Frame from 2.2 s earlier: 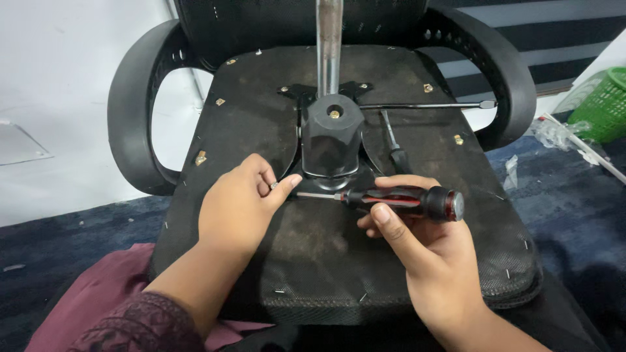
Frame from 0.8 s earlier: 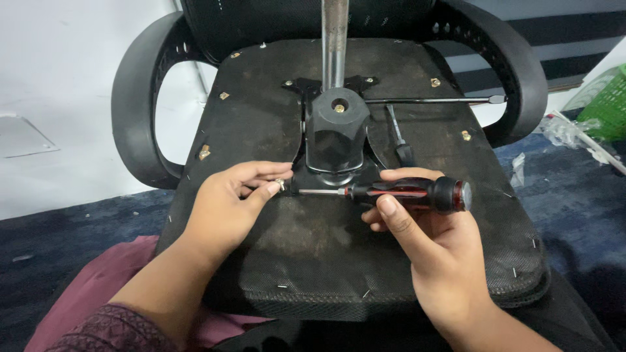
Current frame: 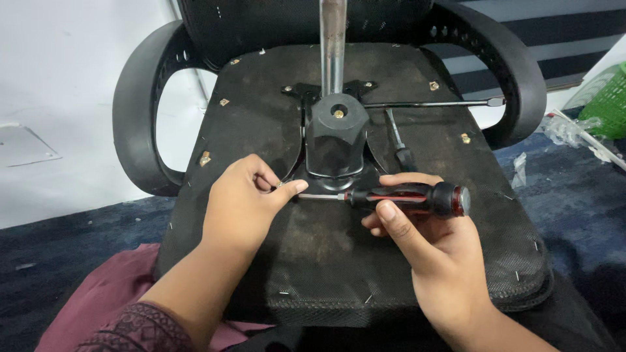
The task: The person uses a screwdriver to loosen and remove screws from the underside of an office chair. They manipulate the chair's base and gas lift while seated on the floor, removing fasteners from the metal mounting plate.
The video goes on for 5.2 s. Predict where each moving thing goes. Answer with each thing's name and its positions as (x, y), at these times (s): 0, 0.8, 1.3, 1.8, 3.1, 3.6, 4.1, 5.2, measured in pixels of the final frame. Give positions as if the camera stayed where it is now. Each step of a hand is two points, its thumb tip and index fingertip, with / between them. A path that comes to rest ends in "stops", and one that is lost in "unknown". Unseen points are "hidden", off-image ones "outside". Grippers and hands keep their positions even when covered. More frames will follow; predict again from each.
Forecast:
metal mounting screw: (279, 184) (279, 188) hidden hidden hidden (329, 101) (342, 101) hidden
left hand: (301, 188)/(271, 191) (279, 194)/(283, 172) (292, 188)/(271, 187) (290, 176)/(262, 191) (303, 114)/(296, 113) (328, 100)/(317, 93) (340, 101)/(338, 82) (272, 195)/(261, 160)
right hand: (386, 209)/(382, 185) (387, 207)/(382, 183) (387, 204)/(383, 181) (387, 204)/(383, 180) (386, 202)/(382, 180) (385, 201)/(381, 179) (387, 202)/(382, 180) (396, 194)/(390, 178)

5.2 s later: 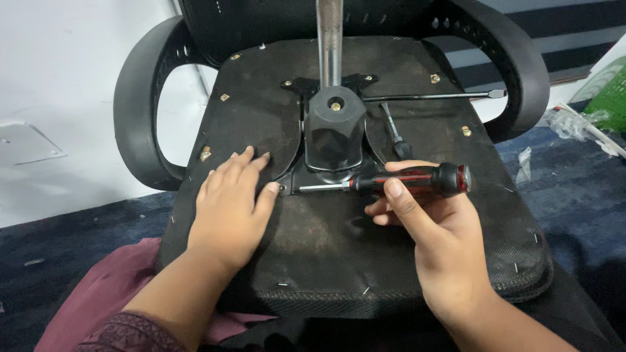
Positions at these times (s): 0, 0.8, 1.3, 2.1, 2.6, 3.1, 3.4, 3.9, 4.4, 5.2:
red and black screwdriver: (396, 182) (397, 184) (398, 181) (500, 145) (526, 151) (486, 111) (471, 96) (472, 103) (488, 99) (485, 110)
metal mounting screw: hidden hidden (294, 184) (307, 187) (294, 187) (296, 183) (302, 178) (298, 169) (297, 175) (296, 185)
left hand: (271, 190)/(259, 155) (265, 161)/(259, 112) (277, 192)/(267, 153) (307, 200)/(308, 177) (294, 196)/(296, 178) (295, 197)/(288, 186) (296, 188)/(293, 183) (297, 171)/(289, 173) (308, 174)/(302, 167) (408, 190)/(395, 183)
right hand: (393, 186)/(387, 171) (395, 187)/(387, 172) (401, 185)/(394, 170) (527, 132)/(501, 140) (543, 137)/(519, 154) (466, 108)/(484, 106) (444, 101)/(519, 20) (485, 72)/(499, 4) (493, 70)/(542, 30) (505, 71)/(522, 42)

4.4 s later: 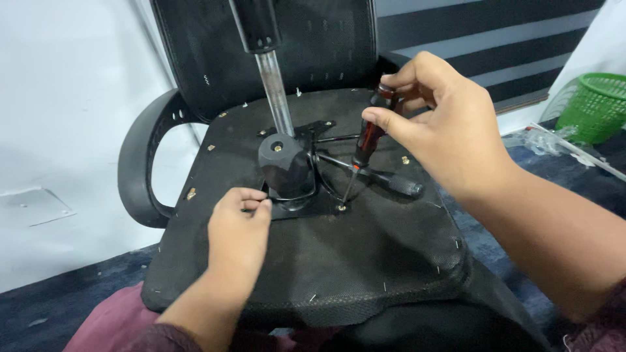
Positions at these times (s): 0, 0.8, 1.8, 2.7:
red and black screwdriver: (369, 137) (371, 144) (357, 144) (377, 141)
left hand: (269, 203)/(264, 198) (350, 210)/(340, 205) (347, 215)/(335, 205) (344, 212)/(336, 210)
right hand: (366, 118)/(391, 90) (376, 117)/(386, 98) (365, 117)/(357, 88) (391, 93)/(381, 84)

